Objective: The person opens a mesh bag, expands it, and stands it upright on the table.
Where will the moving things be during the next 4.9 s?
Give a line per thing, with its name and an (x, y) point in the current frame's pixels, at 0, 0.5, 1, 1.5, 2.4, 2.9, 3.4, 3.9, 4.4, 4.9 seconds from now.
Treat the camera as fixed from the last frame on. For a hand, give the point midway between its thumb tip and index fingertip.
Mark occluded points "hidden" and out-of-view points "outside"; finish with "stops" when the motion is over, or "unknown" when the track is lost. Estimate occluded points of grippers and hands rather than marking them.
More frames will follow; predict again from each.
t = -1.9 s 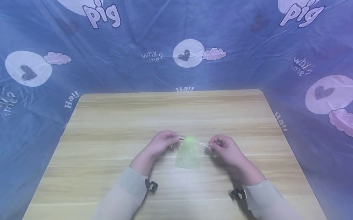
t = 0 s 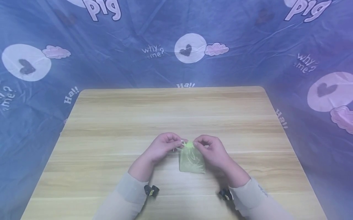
green mesh drawstring bag: (191, 158) (192, 157) (192, 159) (191, 163) (184, 156) (185, 155) (178, 159) (185, 168) (193, 175) (190, 176)
left hand: (186, 145) (186, 141) (190, 145) (187, 145) (180, 140) (183, 141) (182, 141) (192, 153) (190, 158) (185, 156)
right hand: (197, 145) (199, 143) (197, 145) (198, 146) (200, 144) (194, 147) (193, 156) (194, 155) (196, 156) (199, 158)

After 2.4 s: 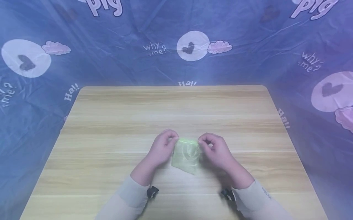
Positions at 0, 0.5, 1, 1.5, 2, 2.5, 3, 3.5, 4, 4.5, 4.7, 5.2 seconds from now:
green mesh drawstring bag: (186, 155) (187, 154) (179, 159) (187, 168) (195, 175) (191, 176) (188, 177) (187, 173) (190, 168) (191, 171) (192, 171) (189, 168)
left hand: (182, 139) (184, 140) (183, 140) (194, 152) (191, 158) (187, 155) (186, 158) (186, 153) (194, 154) (187, 150) stops
right hand: (202, 144) (196, 147) (195, 155) (196, 154) (198, 156) (201, 158) (203, 162) (203, 158) stops

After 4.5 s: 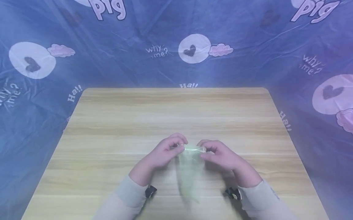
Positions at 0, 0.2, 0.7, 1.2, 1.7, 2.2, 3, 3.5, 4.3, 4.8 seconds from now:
green mesh drawstring bag: (191, 171) (193, 172) (189, 169) (193, 171) (193, 168) (189, 165) (187, 159) (187, 152) (194, 157) (195, 160)
left hand: (187, 151) (187, 153) (188, 154) (195, 158) (189, 152) (185, 143) (179, 140) (176, 135) (197, 152) (200, 156)
right hand: (203, 158) (204, 155) (202, 157) (201, 158) (199, 151) (200, 149) (200, 151) (198, 158) (203, 153) (201, 154)

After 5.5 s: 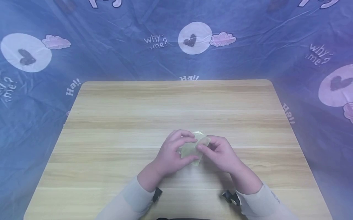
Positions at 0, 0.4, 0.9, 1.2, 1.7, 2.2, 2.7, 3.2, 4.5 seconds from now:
green mesh drawstring bag: (194, 147) (195, 149) (198, 153) (197, 148) (194, 144) (195, 148) (194, 142) (197, 141) (193, 136)
left hand: (201, 151) (201, 151) (203, 152) (199, 148) (197, 144) (194, 144) (193, 142) (197, 144) (190, 140)
right hand: (201, 150) (201, 149) (201, 151) (205, 145) (198, 146) (202, 145) (204, 143) (202, 145) (206, 142)

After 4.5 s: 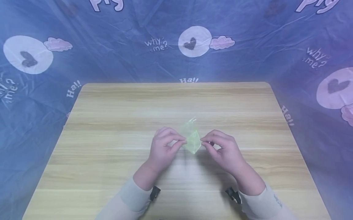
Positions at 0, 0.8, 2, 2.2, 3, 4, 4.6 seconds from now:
green mesh drawstring bag: (192, 138) (191, 147) (195, 132) (192, 134) (195, 135) (193, 130) (194, 135)

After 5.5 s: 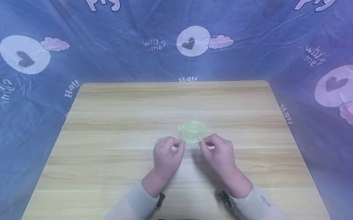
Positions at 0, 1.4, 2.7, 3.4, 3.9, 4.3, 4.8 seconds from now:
green mesh drawstring bag: (193, 133) (189, 129) (190, 133) (190, 134) (188, 132) (186, 133) (189, 130)

